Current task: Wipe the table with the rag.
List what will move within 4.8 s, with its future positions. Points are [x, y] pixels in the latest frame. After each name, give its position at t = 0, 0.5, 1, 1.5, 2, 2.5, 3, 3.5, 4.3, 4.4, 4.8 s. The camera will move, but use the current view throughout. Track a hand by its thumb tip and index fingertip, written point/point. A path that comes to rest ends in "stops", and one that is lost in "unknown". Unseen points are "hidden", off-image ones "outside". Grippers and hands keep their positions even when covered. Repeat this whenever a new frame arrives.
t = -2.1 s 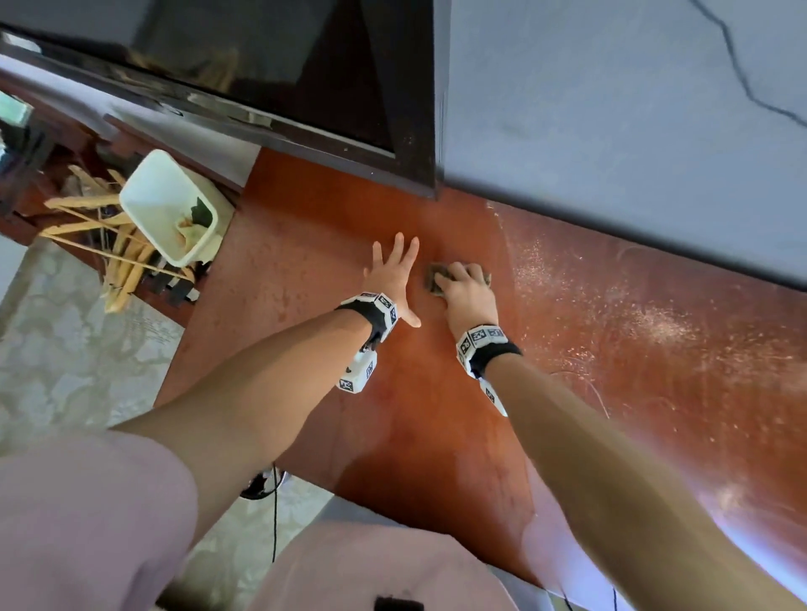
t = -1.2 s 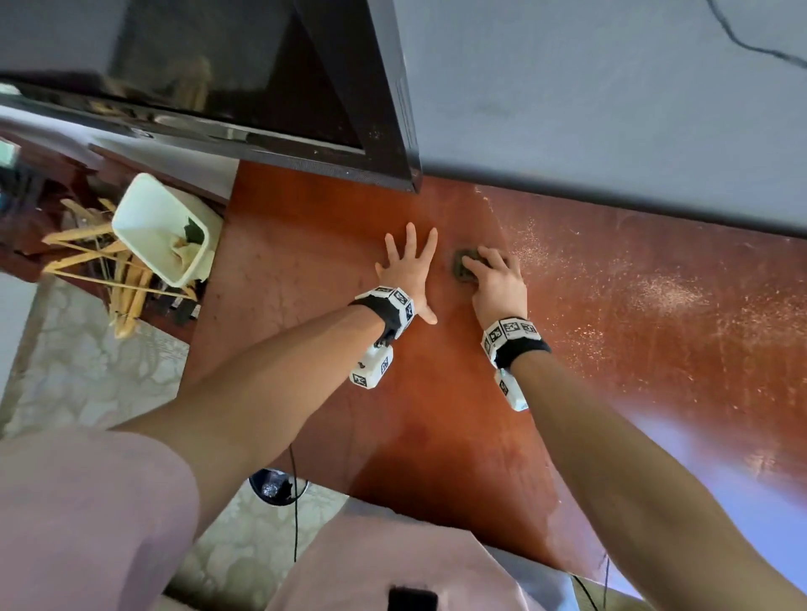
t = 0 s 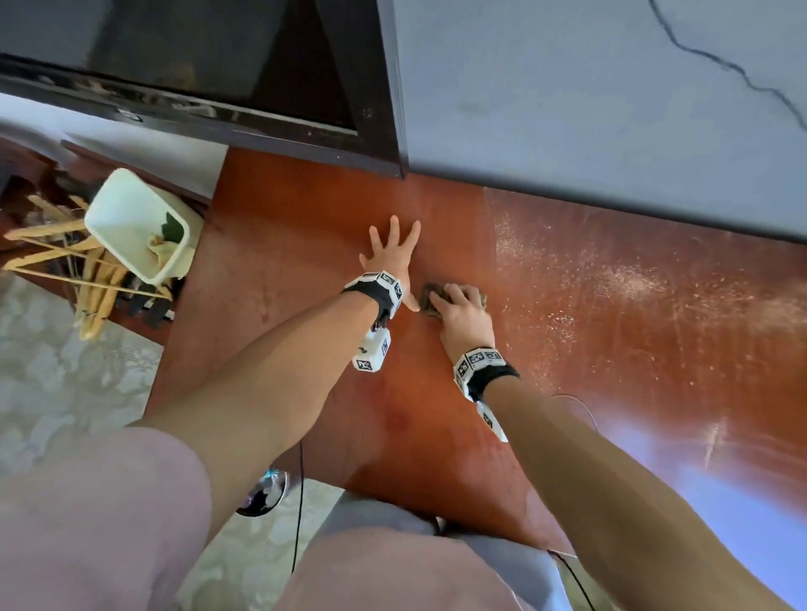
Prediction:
dark folded rag: [441, 297] [437, 420] [483, 541] [562, 585] [541, 541] [529, 464] [540, 552] [533, 481] [515, 350] [515, 370] [517, 411]
left hand: [417, 312]/[414, 227] [401, 404]/[397, 346] [424, 532]/[422, 462] [486, 543]/[491, 457] [476, 533]/[484, 445] [476, 531]/[483, 443] [476, 534]/[483, 444] [479, 502]/[477, 420] [457, 425]/[450, 328] [457, 426]/[450, 327] [462, 401]/[453, 306]
right hand: [453, 324]/[438, 305] [457, 434]/[437, 423] [516, 563]/[485, 540] outside/[565, 578] [569, 573]/[537, 535] [543, 483]/[530, 469] [569, 599]/[542, 562] [564, 508]/[539, 484] [533, 370]/[517, 355] [534, 396]/[517, 378] [546, 435]/[522, 418]

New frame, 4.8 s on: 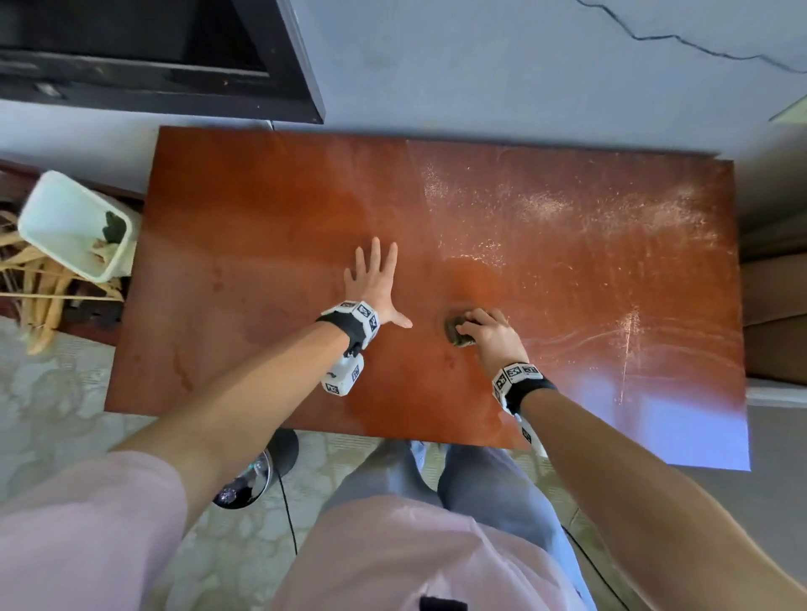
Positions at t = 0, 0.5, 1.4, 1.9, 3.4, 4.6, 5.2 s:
dark folded rag: [462, 330] [431, 220] [426, 236] [402, 149] [445, 370] [537, 414] [525, 368]
left hand: [411, 328]/[390, 244] [409, 304]/[387, 220] [406, 289]/[383, 211] [390, 261]/[367, 186] [415, 340]/[422, 277] [476, 438]/[473, 353] [473, 440]/[471, 353]
right hand: [489, 345]/[466, 335] [449, 227]/[435, 226] [445, 247]/[431, 243] [416, 159]/[406, 157] [466, 390]/[447, 379] [567, 437]/[541, 418] [555, 390]/[530, 373]

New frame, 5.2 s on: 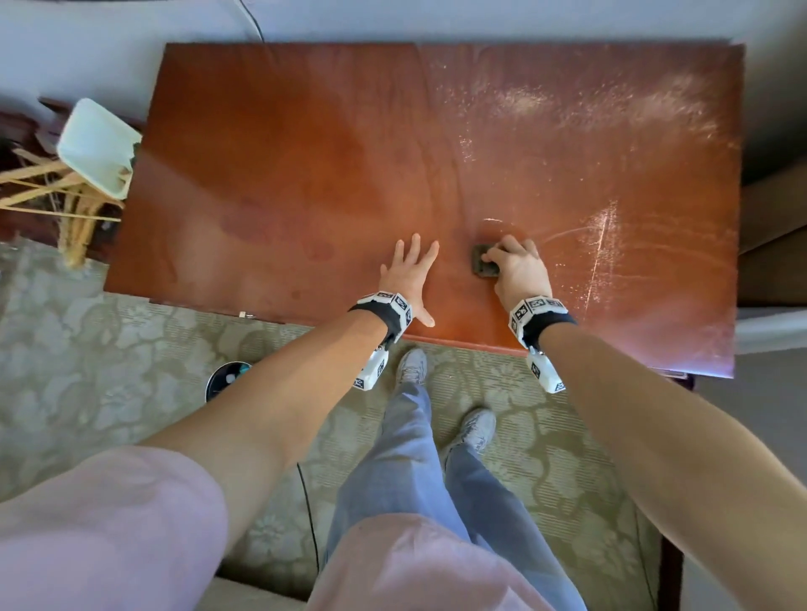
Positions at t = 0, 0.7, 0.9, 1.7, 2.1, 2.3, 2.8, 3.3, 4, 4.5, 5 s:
dark folded rag: [487, 261] [482, 254] [471, 216] [437, 101] [458, 158] [458, 152] [427, 62] [417, 54] [406, 46] [419, 74] [437, 210]
left hand: [428, 330]/[432, 245] [430, 269]/[418, 183] [429, 223]/[414, 137] [429, 218]/[418, 137] [429, 202]/[417, 127] [409, 157]/[388, 82] [408, 154]/[390, 80] [405, 154]/[387, 78] [407, 157]/[389, 79] [405, 157]/[389, 80] [412, 179]/[402, 117]
right hand: [516, 283]/[492, 267] [513, 272]/[488, 261] [497, 227]/[476, 221] [445, 113]/[440, 107] [482, 171]/[463, 162] [478, 161]/[462, 157] [439, 68]/[429, 68] [430, 60]/[421, 65] [413, 49]/[409, 53] [425, 80]/[416, 85] [452, 229]/[440, 226]

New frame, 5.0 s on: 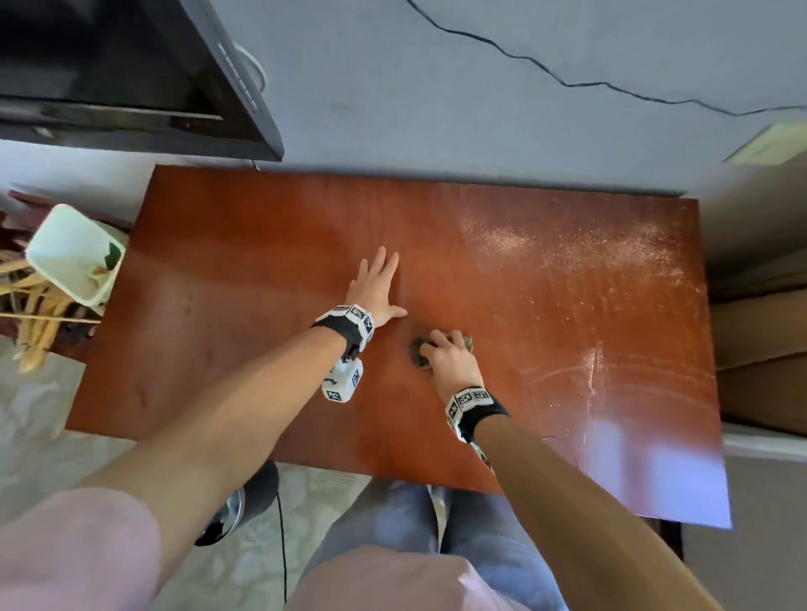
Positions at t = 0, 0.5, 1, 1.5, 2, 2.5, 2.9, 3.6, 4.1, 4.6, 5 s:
dark folded rag: [430, 350] [468, 461] [554, 508] [548, 455] [502, 351] [533, 441] [531, 421] [475, 272] [453, 222] [481, 308] [475, 276]
left hand: [404, 317]/[393, 257] [424, 444]/[414, 368] [492, 481]/[478, 387] [491, 479]/[479, 387] [490, 479]/[477, 385] [491, 481]/[478, 386] [488, 437]/[472, 362] [444, 355]/[429, 273] [442, 353]/[426, 273] [441, 344]/[428, 268] [425, 289]/[417, 216]
right hand: [446, 371]/[433, 366] [489, 482]/[470, 470] [580, 538]/[553, 515] [584, 476]/[554, 457] [518, 362]/[505, 353] [570, 465]/[540, 448] [566, 440]/[538, 429] [500, 286]/[481, 278] [473, 233]/[459, 227] [510, 323]/[484, 313] [499, 288]/[480, 282]

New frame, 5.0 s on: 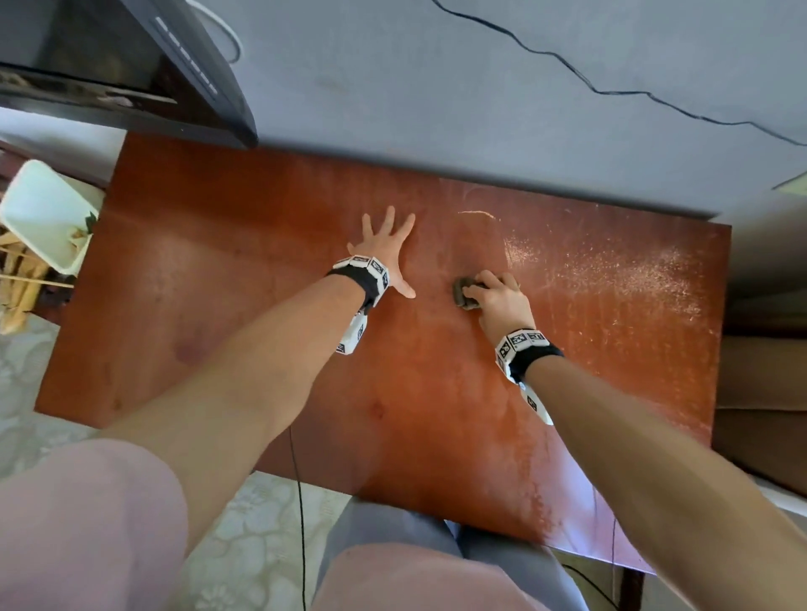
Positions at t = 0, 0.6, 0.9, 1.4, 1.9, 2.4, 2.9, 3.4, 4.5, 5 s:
dark folded rag: [468, 292] [433, 171] [436, 183] [458, 345] [475, 478] [563, 554] [572, 513] [546, 412] [536, 379] [512, 310]
left hand: [412, 302]/[411, 218] [412, 299]/[410, 215] [410, 298]/[408, 214] [410, 329]/[420, 254] [420, 468]/[440, 375] [496, 528]/[508, 427] [499, 515]/[514, 417] [497, 513]/[512, 415] [454, 348]/[438, 256] [462, 342]/[446, 249]
right hand: [492, 308]/[472, 299] [448, 182]/[435, 178] [456, 196]/[440, 195] [479, 367]/[457, 353] [499, 505]/[479, 492] [593, 593]/[558, 558] [607, 542]/[573, 515] [574, 430]/[549, 420] [567, 401]/[541, 389] [536, 320]/[513, 316]

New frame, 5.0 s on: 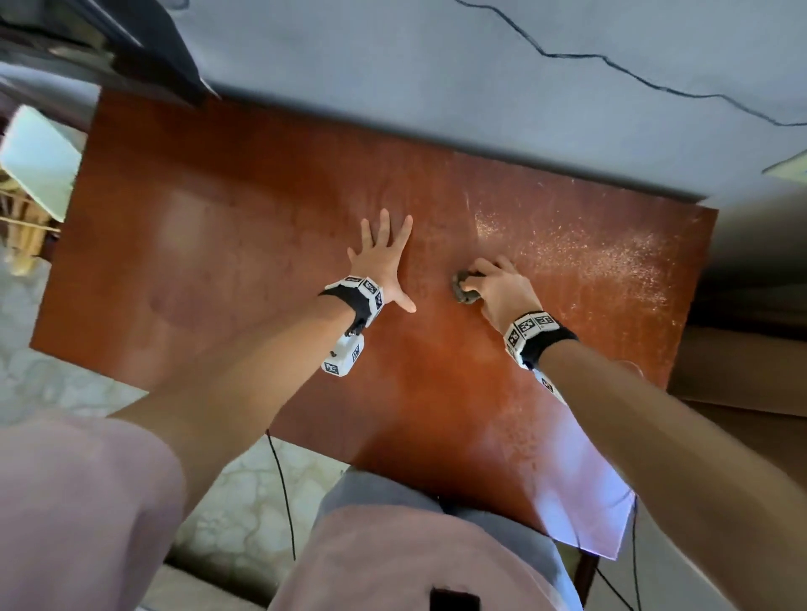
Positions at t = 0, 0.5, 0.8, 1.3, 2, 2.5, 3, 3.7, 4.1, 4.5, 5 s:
dark folded rag: [467, 286] [433, 174] [440, 235] [441, 244] [429, 157] [440, 229] [414, 143] [433, 276] [439, 386] [450, 471] [527, 524]
left hand: [414, 314]/[406, 219] [412, 313]/[404, 218] [413, 315]/[404, 220] [397, 264]/[389, 172] [398, 263]/[388, 172] [398, 262]/[390, 170] [397, 263]/[390, 171] [398, 271]/[381, 203] [384, 385]/[394, 311] [403, 455]/[424, 376] [459, 497]/[479, 410]
right hand: [489, 298]/[468, 292] [450, 186]/[437, 178] [458, 252]/[443, 245] [464, 261]/[442, 245] [445, 175]/[430, 164] [461, 245]/[443, 230] [430, 157]/[416, 149] [447, 298]/[431, 283] [453, 404]/[439, 388] [469, 492]/[453, 474] [549, 552]/[525, 523]

